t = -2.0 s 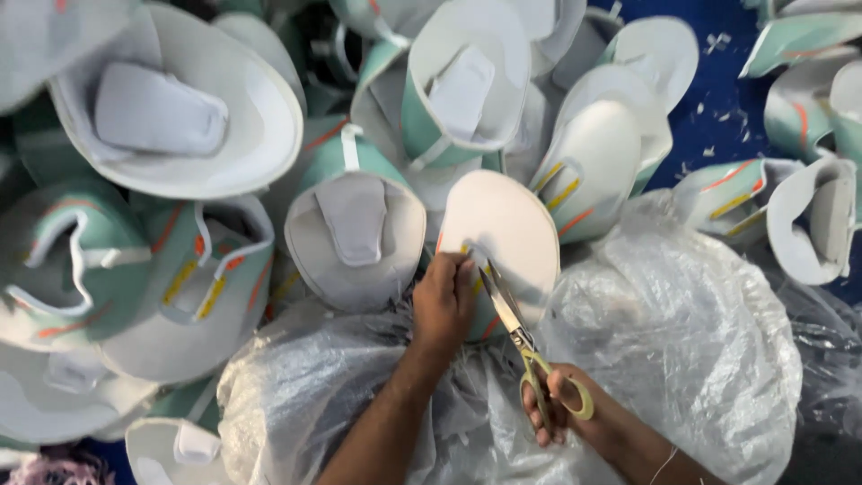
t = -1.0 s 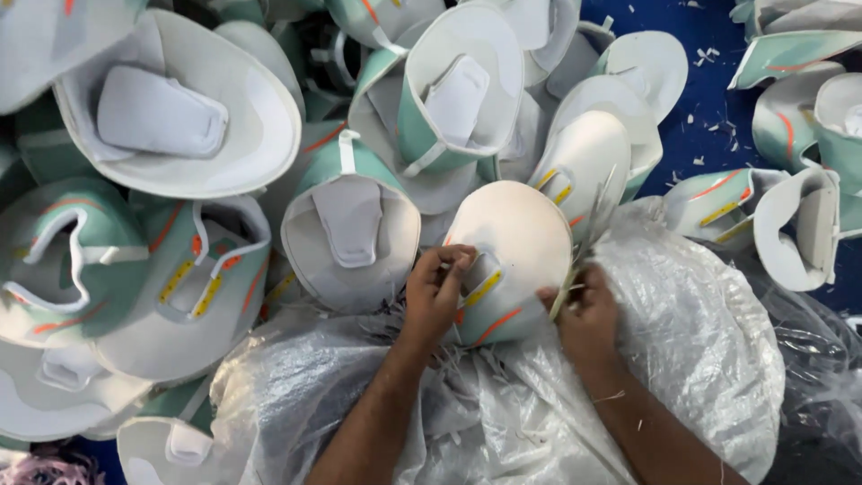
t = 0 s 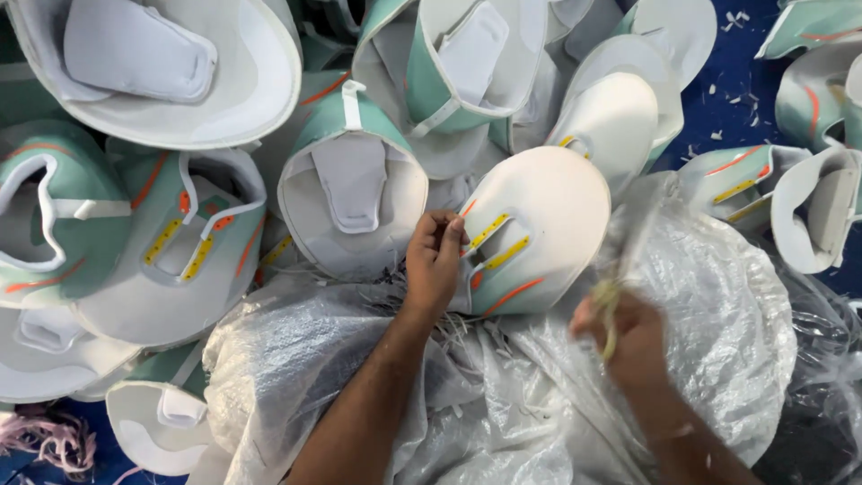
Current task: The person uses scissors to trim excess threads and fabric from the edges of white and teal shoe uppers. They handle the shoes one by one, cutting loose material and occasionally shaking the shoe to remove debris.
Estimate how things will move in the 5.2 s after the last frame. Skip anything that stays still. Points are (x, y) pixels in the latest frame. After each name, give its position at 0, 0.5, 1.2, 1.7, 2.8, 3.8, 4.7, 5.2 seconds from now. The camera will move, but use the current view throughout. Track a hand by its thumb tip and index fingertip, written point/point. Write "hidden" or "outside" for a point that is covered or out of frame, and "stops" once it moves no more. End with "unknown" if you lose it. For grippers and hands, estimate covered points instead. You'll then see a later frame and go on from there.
yellow-handled scissors: (617, 276) (609, 205) (608, 200) (655, 197) (526, 248) (660, 202) (644, 145) (627, 182)
white and teal shoe upper: (528, 232) (519, 232) (518, 229) (553, 230) (345, 243) (415, 2) stops
white and teal shoe upper: (606, 128) (606, 128) (606, 128) (606, 128) (606, 128) (606, 128) (622, 150) (569, 196)
left hand: (458, 222)/(462, 223) (341, 204)/(274, 215) (340, 211)/(301, 181) (473, 273)/(463, 205) (478, 287)/(484, 251) (298, 223)/(278, 179) (448, 229)/(439, 207) (491, 263)/(456, 198)
right hand: (579, 314)/(582, 317) (567, 234)/(569, 215) (567, 231)/(572, 216) (622, 234)/(591, 202) (510, 303)/(534, 272) (650, 227)/(611, 234) (603, 186)/(616, 184) (597, 238)/(567, 198)

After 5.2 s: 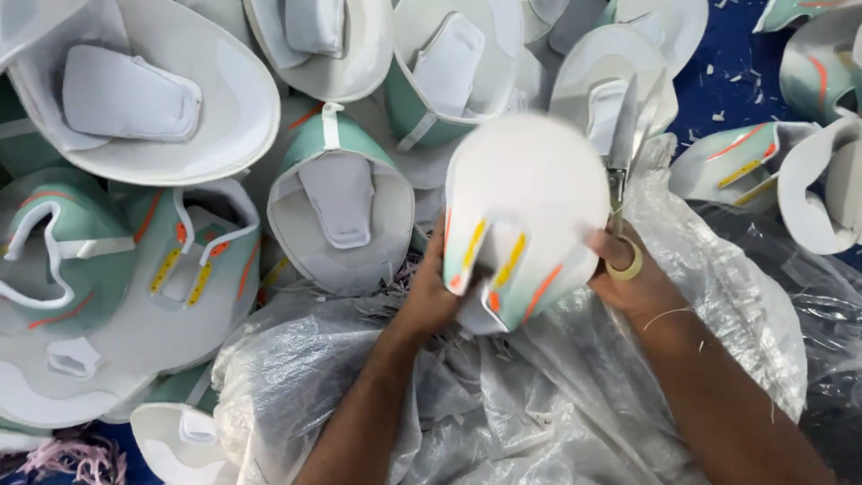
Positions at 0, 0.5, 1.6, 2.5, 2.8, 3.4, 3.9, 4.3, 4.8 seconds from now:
yellow-handled scissors: (617, 182) (515, 244) (513, 249) (507, 257) (513, 247) (495, 249) (521, 242) (513, 241) (563, 209)
white and teal shoe upper: (523, 216) (324, 252) (385, 263) (477, 311) (475, 337) (454, 309) (448, 322) (485, 330) (460, 326)
left hand: (484, 274)/(445, 210) (409, 235)/(417, 217) (398, 331)/(388, 300) (403, 245)/(374, 213) (427, 264)/(412, 235) (404, 271)/(400, 248) (415, 265)/(421, 246) (433, 256)/(445, 244) (405, 244)/(412, 227)
right hand: (588, 244)/(558, 202) (515, 305)/(523, 273) (508, 290)/(530, 282) (509, 293)/(501, 280) (506, 287)/(505, 279) (518, 283)/(531, 246) (511, 284)/(538, 269) (498, 283)/(508, 270) (527, 249)/(538, 242)

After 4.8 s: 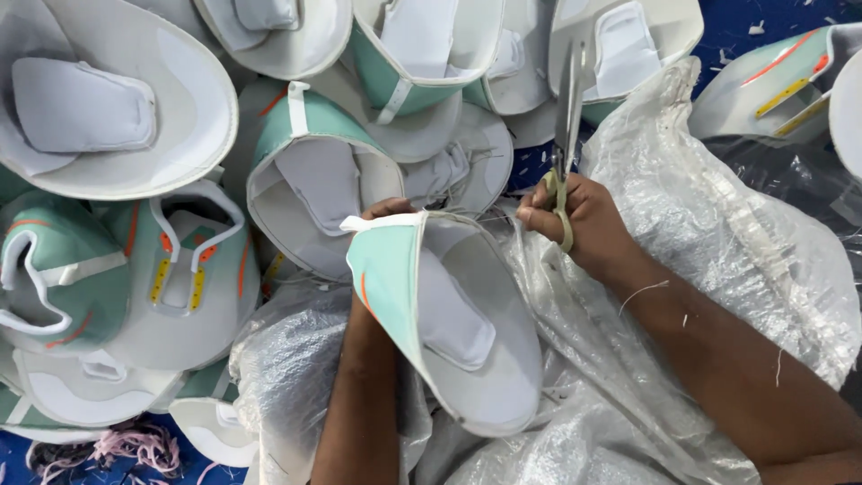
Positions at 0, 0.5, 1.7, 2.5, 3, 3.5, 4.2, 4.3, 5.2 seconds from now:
yellow-handled scissors: (560, 168) (532, 191) (510, 282) (590, 148) (525, 228) (480, 235) (481, 237) (481, 240) (517, 232)
white and teal shoe upper: (447, 317) (343, 363) (351, 371) (472, 231) (378, 179) (360, 177) (385, 207) (390, 209) (361, 179)
left hand: (393, 226)/(400, 206) (367, 254)/(394, 225) (352, 267)/(383, 242) (367, 221)/(414, 195) (354, 234)/(353, 196) (338, 237)/(322, 197) (313, 239)/(327, 187) (318, 240)/(333, 189) (323, 253)/(315, 201)
right hand: (524, 217)/(536, 208) (523, 237)/(530, 232) (508, 325)/(532, 293) (544, 209)/(538, 201) (507, 263)/(531, 236) (503, 272)/(517, 239) (516, 262)/(515, 225) (515, 262)/(515, 226) (514, 256)/(546, 241)

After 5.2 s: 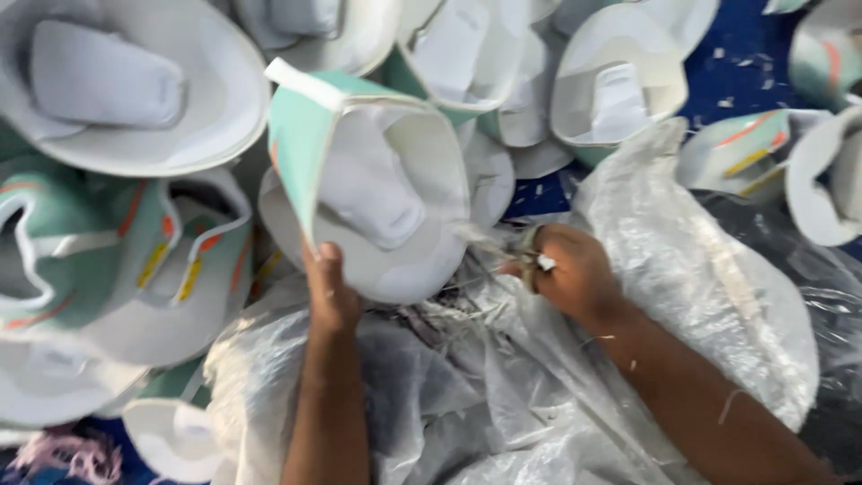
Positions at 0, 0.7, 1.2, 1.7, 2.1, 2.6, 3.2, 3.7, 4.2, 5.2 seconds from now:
yellow-handled scissors: (512, 252) (528, 230) (541, 218) (532, 207) (554, 215) (610, 167) (578, 170) (543, 182) (556, 188) (480, 240)
white and teal shoe upper: (370, 186) (337, 179) (453, 229) (431, 217) (471, 199) (525, 242) (475, 237) (442, 209) (445, 210) (351, 181)
left hand: (327, 252)/(319, 203) (312, 258)/(314, 207) (387, 263)/(445, 237) (396, 286)/(428, 231) (486, 304)/(414, 194) (457, 242)/(442, 211) (404, 239)/(410, 212) (361, 218)/(384, 201) (398, 238)/(397, 212) (328, 225)/(314, 195)
right hand: (507, 274)/(538, 263) (507, 259)/(525, 248) (514, 267)/(512, 259) (522, 250)/(522, 237) (543, 289)/(515, 239) (589, 215)/(538, 194) (548, 203)/(533, 202) (528, 229)/(522, 224) (526, 228)/(530, 225) (507, 270)/(511, 244)

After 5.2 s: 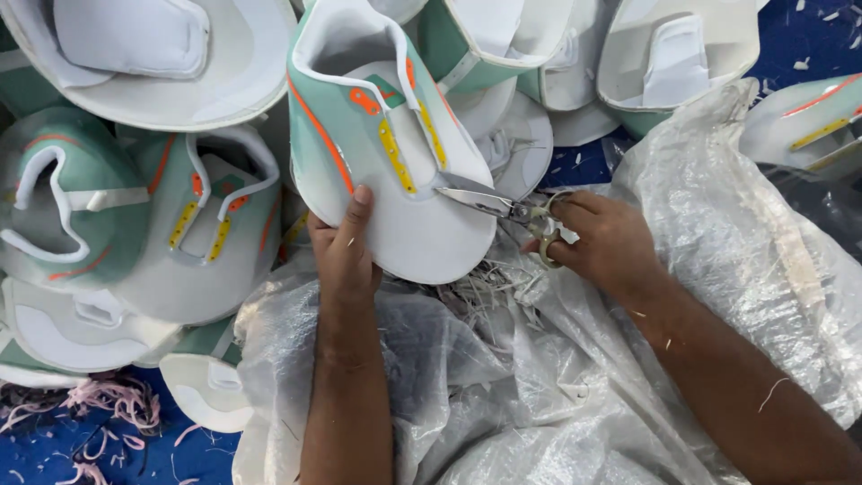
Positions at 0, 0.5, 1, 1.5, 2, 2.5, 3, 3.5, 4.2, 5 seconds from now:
yellow-handled scissors: (520, 212) (525, 210) (524, 212) (529, 208) (647, 145) (628, 135) outside outside outside outside
white and teal shoe upper: (388, 141) (388, 142) (388, 152) (389, 153) (500, 337) hidden hidden hidden hidden hidden
white and teal shoe upper: outside outside outside outside outside outside outside outside (692, 59) outside
left hand: (363, 188)/(348, 156) (358, 188)/(343, 153) (355, 194)/(343, 156) (361, 197)/(349, 164) (417, 292)/(435, 240) (377, 182)/(343, 140) (426, 188)/(418, 166) (447, 192)/(437, 170) (446, 183)/(443, 168) (463, 189)/(455, 172)
right hand: (546, 244)/(553, 217) (550, 247)/(556, 237) (541, 240)/(561, 210) (545, 236)/(564, 206) (618, 168)/(619, 162) (594, 175)/(600, 173) (815, 6)/(853, 23) outside (857, 114)/(840, 39) outside

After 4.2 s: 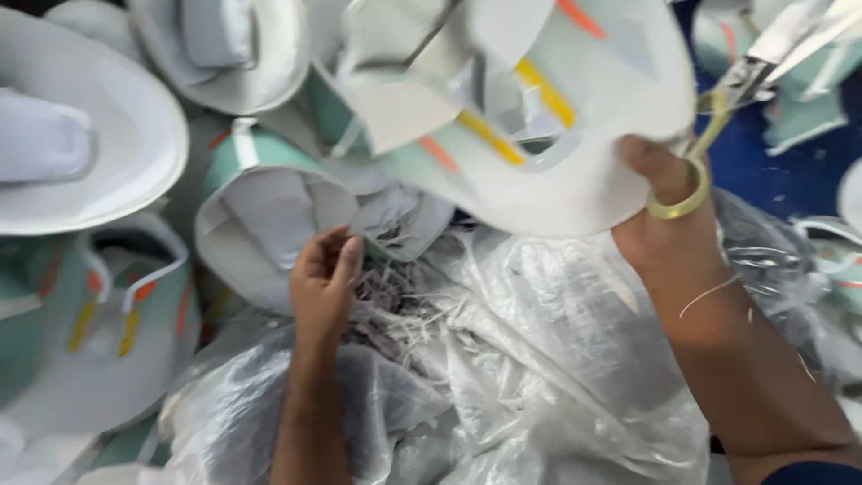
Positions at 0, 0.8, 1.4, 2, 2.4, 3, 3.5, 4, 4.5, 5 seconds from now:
yellow-handled scissors: (741, 81) outside (832, 52) (777, 93) outside (616, 84) (646, 89) (564, 220) (460, 386) (502, 363)
white and teal shoe upper: (525, 108) outside stops
bunch of white and teal shoe uppers: (788, 61) (788, 61) (817, 22) (803, 41) (743, 25) (683, 67) (717, 61) outside (552, 254) (546, 247)
left hand: (353, 245)/(349, 231) (372, 246)/(364, 232) (365, 272)/(357, 258) (374, 273)/(367, 258) (395, 264)/(390, 244) (410, 267)/(404, 248) (427, 266)/(415, 244) (418, 247)/(405, 231) (393, 247)/(407, 234) (473, 346)/(469, 279)
right hand: (623, 148)/(609, 86) outside (800, 69)/(827, 68) (789, 120)/(795, 111) (808, 34)/(829, 34) (585, 112)/(613, 106) (620, 124)/(640, 123) (781, 41)/(768, 28) (455, 427)/(451, 375) (479, 413)/(483, 375)

